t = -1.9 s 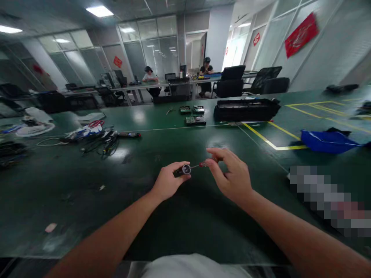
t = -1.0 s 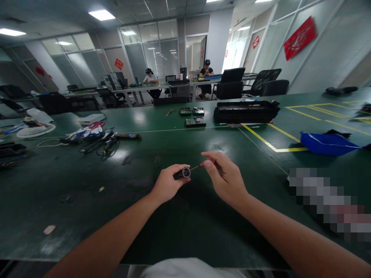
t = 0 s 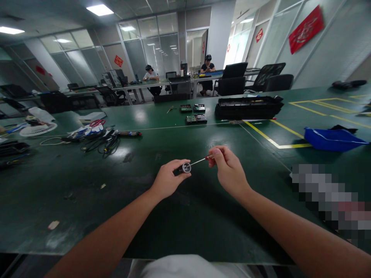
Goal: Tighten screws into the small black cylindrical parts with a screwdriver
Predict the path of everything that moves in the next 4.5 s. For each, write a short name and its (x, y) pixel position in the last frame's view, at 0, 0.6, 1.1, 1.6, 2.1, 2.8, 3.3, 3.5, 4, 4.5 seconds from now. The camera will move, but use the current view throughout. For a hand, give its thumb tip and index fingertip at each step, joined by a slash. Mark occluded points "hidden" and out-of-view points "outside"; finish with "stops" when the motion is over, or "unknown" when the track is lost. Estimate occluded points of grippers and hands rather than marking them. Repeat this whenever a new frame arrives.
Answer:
right hand: (213, 149)/(209, 154) (208, 158)/(203, 159) (205, 160)/(201, 155) (206, 160)/(203, 157) (207, 156)/(204, 159) (211, 151)/(208, 155) (207, 160)/(202, 157) (207, 155)/(200, 157) (205, 158)/(200, 161) (207, 155)/(204, 157)

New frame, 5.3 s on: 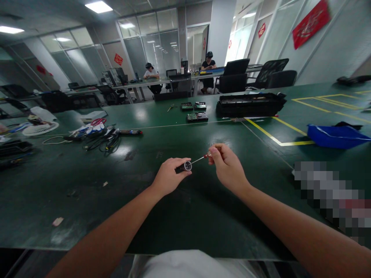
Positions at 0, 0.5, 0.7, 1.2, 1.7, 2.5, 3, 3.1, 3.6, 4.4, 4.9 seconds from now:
right hand: (211, 148)/(208, 152) (206, 158)/(202, 157) (206, 155)/(202, 159) (207, 156)/(202, 151) (207, 157)/(203, 154) (215, 142)/(214, 148) (212, 146)/(209, 150) (211, 146)/(209, 150) (212, 147)/(209, 151) (213, 145)/(212, 150) (210, 151)/(208, 154)

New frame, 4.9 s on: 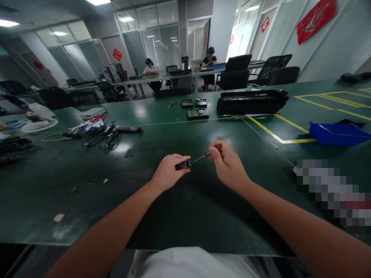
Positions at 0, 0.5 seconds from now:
black cylindrical part with silver rim: (184, 164) (177, 155)
left hand: (188, 171)/(192, 158) (183, 156)/(183, 148)

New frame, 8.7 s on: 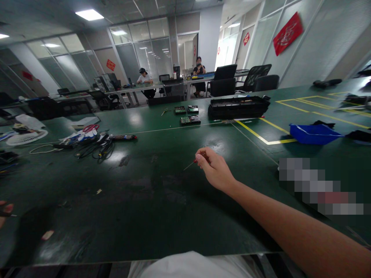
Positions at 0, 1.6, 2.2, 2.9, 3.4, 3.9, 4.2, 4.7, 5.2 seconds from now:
black cylindrical part with silver rim: hidden (51, 172) (179, 164) (180, 169) stops
right hand: (197, 156)/(196, 158) (197, 155)/(196, 158) (204, 151)/(202, 153) (200, 156)/(199, 156) (201, 153)/(201, 154) (202, 156)/(201, 156) (201, 156)/(201, 156) (201, 158)/(200, 158) (199, 159)/(198, 157)

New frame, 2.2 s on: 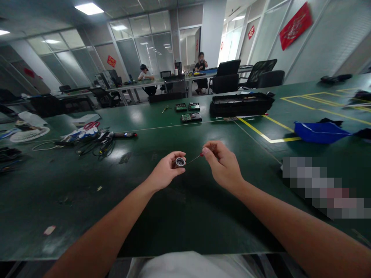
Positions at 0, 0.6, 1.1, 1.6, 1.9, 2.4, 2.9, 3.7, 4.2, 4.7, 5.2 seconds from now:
small red-handled screwdriver: (201, 155) (197, 159) (198, 156) (197, 158) (198, 158) (198, 159) (196, 160) stops
left hand: (185, 170)/(185, 154) (186, 174)/(187, 162) stops
right hand: (204, 149)/(203, 151) (201, 154)/(199, 154) (202, 151)/(202, 152) (202, 154)/(201, 154) (202, 154)/(201, 154) (201, 156)/(201, 156) (200, 157)/(199, 155) (200, 158)/(196, 157) stops

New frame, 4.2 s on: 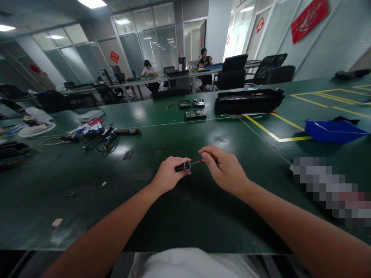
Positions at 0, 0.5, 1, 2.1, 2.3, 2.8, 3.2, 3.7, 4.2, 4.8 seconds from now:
small red-handled screwdriver: (201, 161) (200, 160) (200, 159) (201, 161) (200, 161) (201, 161) (201, 156) (204, 153) (202, 156) (202, 160)
right hand: (203, 155)/(198, 154) (204, 155)/(199, 155) (204, 156)/(200, 152) (205, 155)/(200, 149) (203, 156)/(200, 154) (204, 154)/(201, 156) (206, 149)/(203, 152) (209, 144)/(207, 149) (205, 151)/(203, 153) (206, 153)/(203, 157)

